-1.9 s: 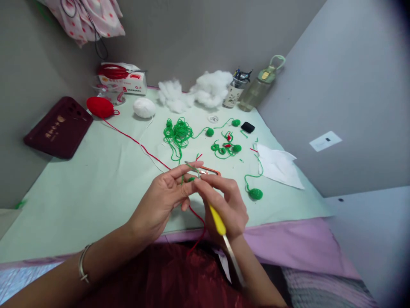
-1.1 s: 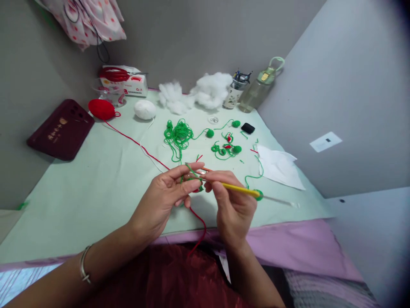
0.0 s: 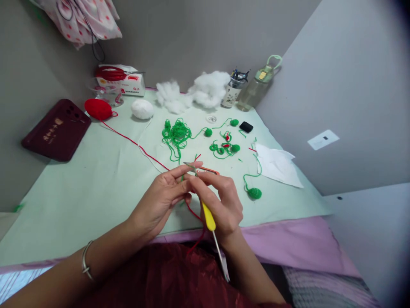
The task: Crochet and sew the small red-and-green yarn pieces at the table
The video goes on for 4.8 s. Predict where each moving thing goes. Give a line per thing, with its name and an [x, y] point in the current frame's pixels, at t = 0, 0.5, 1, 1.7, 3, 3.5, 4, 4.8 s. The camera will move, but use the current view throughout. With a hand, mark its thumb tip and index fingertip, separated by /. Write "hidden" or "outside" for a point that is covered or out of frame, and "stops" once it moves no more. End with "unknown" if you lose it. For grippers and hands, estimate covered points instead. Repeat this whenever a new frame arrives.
yellow-handled crochet hook: [209, 219] [251, 180] [153, 166] [129, 162] [243, 189] [265, 203] [254, 219] [224, 227]
small red, white and green crochet piece: hidden [195, 192] [133, 168] [113, 162] [200, 190] [195, 184] [196, 185] [197, 182]
red thread snips: [202, 169] [202, 169] [197, 167] [179, 153] hidden hidden hidden hidden
left hand: [203, 178]/[205, 164] [203, 182]/[204, 174] [127, 143]/[120, 140] [97, 136]/[92, 128] [199, 187]/[201, 169] [195, 180]/[196, 166] [197, 187]/[198, 169] [195, 176]/[195, 165]
right hand: [198, 190]/[190, 180] [225, 179]/[215, 180] [204, 169]/[205, 166] [182, 157]/[186, 152] [217, 181]/[208, 175] [238, 193]/[222, 191] [218, 201]/[205, 193] [206, 201]/[198, 193]

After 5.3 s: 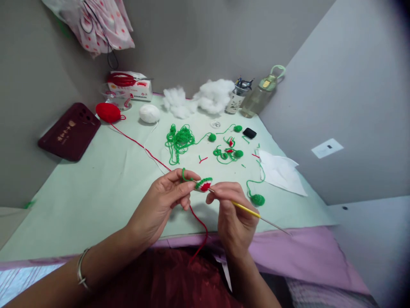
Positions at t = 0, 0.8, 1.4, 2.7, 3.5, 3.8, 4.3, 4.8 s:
yellow-handled crochet hook: [247, 210] [244, 207] [242, 203] [249, 216] [253, 201] [232, 187] [234, 184] [241, 197]
small red, white and green crochet piece: [204, 186] [202, 189] [202, 193] [207, 196] [204, 194] [201, 194] [202, 200] [203, 194]
left hand: [199, 181]/[199, 180] [203, 191]/[203, 169] [207, 190]/[200, 163] [204, 186]/[207, 177] [205, 190]/[209, 186] [207, 196]/[195, 195] [204, 200]/[203, 188] [204, 189]/[202, 189]
right hand: [223, 199]/[214, 194] [221, 198]/[212, 194] [220, 197]/[213, 194] [220, 199]/[211, 195] [229, 192]/[223, 189] [228, 185]/[219, 187] [231, 181]/[223, 180] [216, 191]/[210, 187]

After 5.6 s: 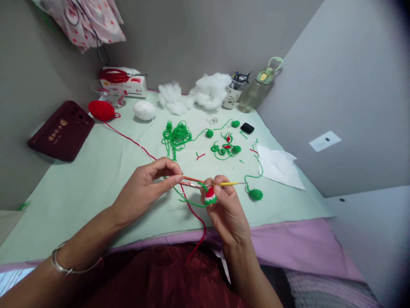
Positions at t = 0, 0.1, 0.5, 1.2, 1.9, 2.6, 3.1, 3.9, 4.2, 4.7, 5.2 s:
yellow-handled crochet hook: [224, 184] [222, 184] [225, 185] [226, 183] [226, 186] [239, 191] [234, 193] [236, 196] [239, 211] [243, 215] [242, 205]
small red, white and green crochet piece: [210, 196] [205, 194] [204, 194] [209, 194] [211, 201] [205, 191] [199, 188] [196, 188] [202, 183] [197, 186] [199, 188]
left hand: [186, 177]/[184, 179] [192, 183]/[192, 183] [202, 189]/[200, 187] [189, 176]/[188, 179] [185, 185]/[187, 175] [206, 196]/[207, 190] [196, 182]/[199, 184] [196, 182]/[196, 182] [190, 178]/[194, 181] [199, 182]/[196, 172] [202, 187]/[197, 185]
right hand: [214, 187]/[216, 184] [211, 187]/[213, 184] [208, 187]/[213, 183] [212, 185]/[215, 183] [215, 190]/[217, 190] [211, 183]/[211, 183] [203, 189]/[203, 184] [201, 192]/[202, 187] [208, 192]/[207, 190] [210, 194]/[202, 189] [218, 187]/[210, 184]

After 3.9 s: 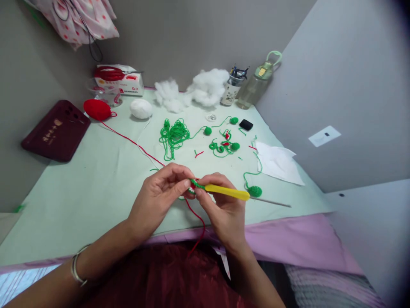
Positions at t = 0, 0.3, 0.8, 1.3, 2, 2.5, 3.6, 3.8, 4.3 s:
yellow-handled crochet hook: [233, 193] [236, 209] [241, 212] [240, 202] [248, 191] [225, 205] [236, 199] [232, 198] [231, 194]
small red, white and green crochet piece: [193, 187] [199, 181] [194, 184] [196, 186] [197, 187] [198, 184] [206, 189] [201, 191] [203, 187]
left hand: [193, 180]/[194, 180] [187, 176]/[191, 179] [195, 180]/[193, 170] [199, 185]/[194, 183] [198, 185]/[196, 182] [198, 184]/[193, 182] [120, 130]/[112, 124] [143, 140]/[143, 158] [109, 121]/[161, 174]
right hand: [198, 190]/[199, 185] [206, 190]/[204, 188] [207, 192]/[198, 187] [216, 185]/[207, 182] [223, 181]/[215, 179] [204, 191]/[204, 188] [211, 191]/[216, 191] [206, 192]/[212, 191] [209, 186]/[213, 187]

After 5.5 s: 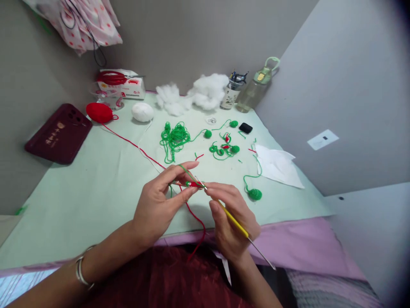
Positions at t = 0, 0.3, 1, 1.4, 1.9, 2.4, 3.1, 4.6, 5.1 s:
yellow-handled crochet hook: [234, 222] [240, 232] [245, 231] [237, 236] [240, 227] [237, 204] [214, 236] [242, 234] [246, 208]
small red, white and green crochet piece: [194, 185] [194, 183] [197, 185] [195, 183] [194, 185] [191, 186] [194, 185] [186, 188] [193, 192]
left hand: [196, 186]/[197, 164] [190, 185]/[194, 162] [188, 190]/[205, 181] [189, 186]/[199, 172] [196, 187]/[194, 170] [192, 187]/[192, 166] [197, 186]/[196, 165] [187, 189]/[201, 172] [196, 195]/[203, 178]
right hand: [211, 202]/[206, 193] [215, 210]/[205, 201] [215, 206]/[204, 202] [210, 209]/[199, 201] [210, 204]/[200, 201] [211, 195]/[203, 196] [201, 204]/[191, 194] [212, 215]/[201, 207] [220, 202]/[211, 199]

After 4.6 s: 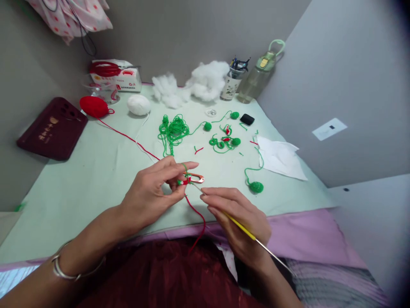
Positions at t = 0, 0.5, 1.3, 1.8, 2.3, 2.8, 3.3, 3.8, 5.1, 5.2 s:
yellow-handled crochet hook: [242, 228] [246, 201] [219, 218] [215, 221] [243, 192] [256, 194] [251, 187] [252, 196] [244, 190] [244, 194]
small red, white and green crochet piece: [184, 182] [192, 186] [192, 180] [193, 178] [198, 186] [193, 181] [196, 185] [193, 182] [199, 188] [196, 189]
left hand: [185, 183]/[199, 165] [194, 189]/[201, 172] [200, 183]/[197, 161] [199, 178]/[202, 164] [202, 182]/[202, 162] [198, 175]/[202, 160] [199, 178]/[201, 160] [199, 176]/[202, 164] [202, 181]/[204, 165] [202, 179]/[203, 163]
right hand: [211, 208]/[199, 201] [220, 195]/[210, 192] [205, 191]/[198, 182] [202, 190]/[197, 180] [216, 182]/[209, 180] [224, 183]/[215, 179] [224, 180]/[217, 179] [215, 184]/[207, 178] [213, 182]/[205, 180] [207, 186]/[199, 180]

